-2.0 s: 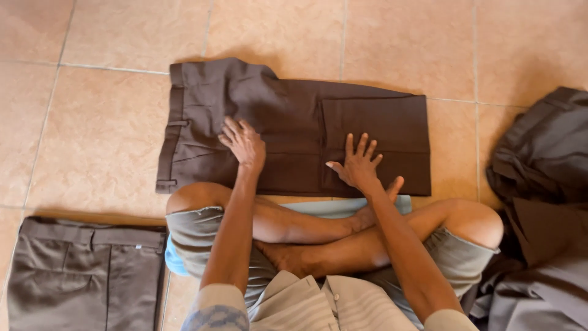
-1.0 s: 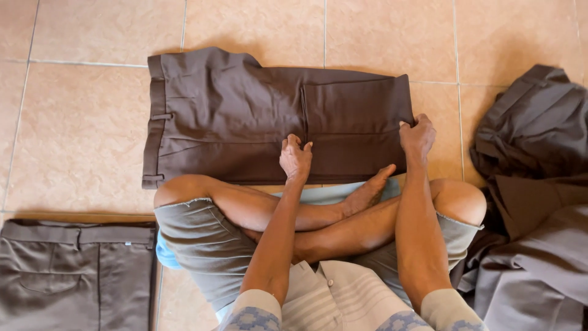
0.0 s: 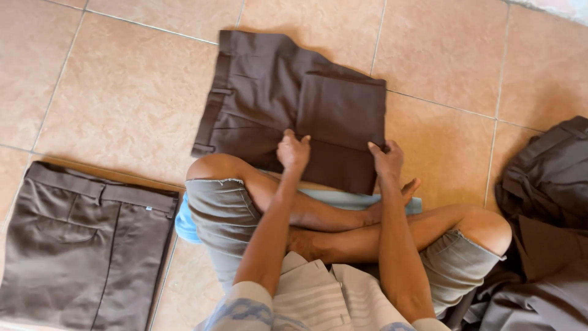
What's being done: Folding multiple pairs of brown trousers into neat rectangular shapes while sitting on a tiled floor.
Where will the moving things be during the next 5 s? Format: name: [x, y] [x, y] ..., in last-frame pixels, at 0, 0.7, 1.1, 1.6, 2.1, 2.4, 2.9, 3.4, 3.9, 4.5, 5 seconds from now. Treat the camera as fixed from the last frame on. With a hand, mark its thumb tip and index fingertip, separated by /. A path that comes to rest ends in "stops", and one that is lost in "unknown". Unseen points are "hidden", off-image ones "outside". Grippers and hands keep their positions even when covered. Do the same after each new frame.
brown trousers: [289, 110] [280, 108] [279, 108] [286, 104] [292, 114] [291, 114] [293, 108] [291, 104] [289, 101] [285, 102] [294, 62]
left hand: [307, 139]/[294, 136] [225, 109]/[215, 108] [221, 113]/[212, 112] [227, 109]/[214, 103] [324, 183]/[303, 139] [326, 184]/[304, 138] [329, 181]/[305, 136] [301, 139]/[290, 130] [241, 104]/[214, 98] [227, 82]/[225, 69] [334, 80]/[342, 73]
right hand: [370, 145]/[378, 147] [386, 144]/[378, 153] [323, 147]/[337, 151] [331, 159]/[336, 163] [362, 107]/[362, 112] [365, 95]/[369, 95] [374, 83]/[391, 86] [318, 144]/[334, 126] [315, 143]/[333, 126] [331, 146]/[344, 134] [368, 145]/[351, 141]

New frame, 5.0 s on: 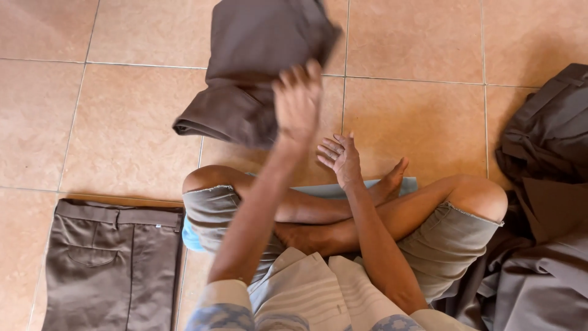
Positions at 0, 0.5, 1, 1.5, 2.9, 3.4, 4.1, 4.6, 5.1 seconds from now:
brown trousers: [257, 72] [300, 103] [303, 95] [325, 103] [321, 93] [309, 95] stops
left hand: [299, 80]/[304, 72] [312, 169]/[304, 152] [317, 176]/[311, 166] [289, 152]/[275, 145] [274, 139]/[262, 124] [281, 120]/[254, 103] [288, 121]/[258, 107] [257, 124]/[241, 121] [258, 124]/[247, 124]
right hand: [349, 135]/[335, 134] [336, 137]/[352, 131] [346, 140]/[358, 138] [347, 143]/[361, 119] [313, 152]/[318, 129] [368, 126]/[378, 128] [352, 119]/[366, 103] [361, 121]/[372, 122] [364, 118]/[373, 126]

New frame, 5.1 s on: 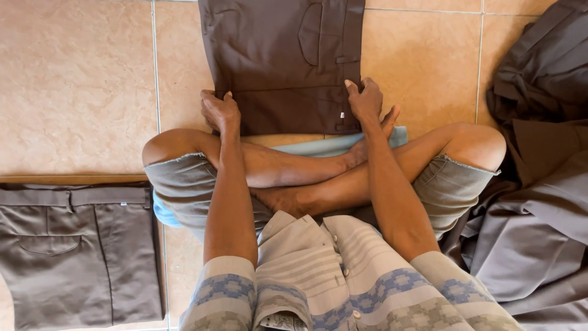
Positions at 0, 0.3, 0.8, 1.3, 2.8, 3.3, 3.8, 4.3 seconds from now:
brown trousers: [285, 57] [283, 58] [282, 56] [285, 58] [272, 85] [105, 196] outside [108, 285]
left hand: [227, 94]/[215, 96] [226, 95]/[212, 94] [233, 87]/[211, 92] [237, 89]/[212, 96] [205, 105]/[185, 94] [15, 269]/outside outside outside
right hand: [348, 82]/[358, 90] [346, 82]/[357, 89] [348, 75]/[359, 87] [344, 75]/[364, 83] [335, 64]/[336, 61] [140, 104]/[146, 99] [17, 243]/[38, 232] [143, 207]/[138, 193]

